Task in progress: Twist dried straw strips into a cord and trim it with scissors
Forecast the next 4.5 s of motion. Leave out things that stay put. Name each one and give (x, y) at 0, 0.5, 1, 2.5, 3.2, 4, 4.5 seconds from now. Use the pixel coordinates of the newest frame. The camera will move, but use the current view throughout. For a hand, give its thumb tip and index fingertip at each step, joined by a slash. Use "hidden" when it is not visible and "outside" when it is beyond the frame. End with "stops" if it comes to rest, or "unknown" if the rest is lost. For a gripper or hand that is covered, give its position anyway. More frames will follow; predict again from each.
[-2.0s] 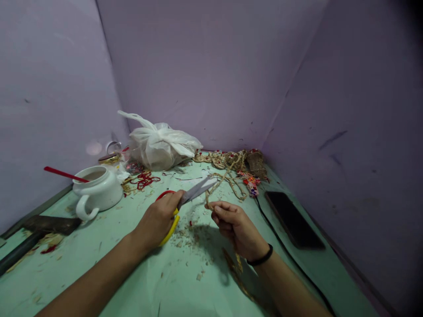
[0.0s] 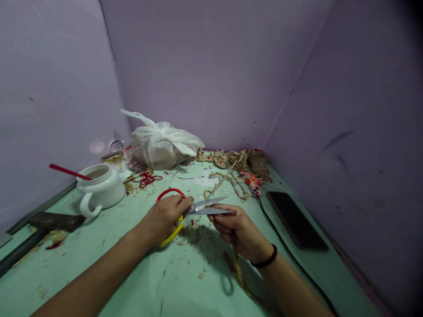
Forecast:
red and yellow handled scissors: (189, 210) (174, 194) (189, 206) (193, 210) (186, 202) (192, 207) (190, 205)
twisted straw cord: (206, 198) (202, 207) (202, 209) (214, 220) (202, 220) (205, 221) (210, 220)
left hand: (177, 216)/(193, 203) (187, 204)/(185, 192) (204, 225)/(197, 207) (178, 217)/(192, 202) (199, 215)/(195, 203) (208, 222)/(201, 209) (179, 217)/(194, 200)
right hand: (213, 218)/(211, 217) (203, 225)/(199, 201) (202, 220)/(199, 204) (212, 217)/(211, 206) (200, 223)/(205, 212) (207, 213)/(209, 203) (208, 216)/(209, 202)

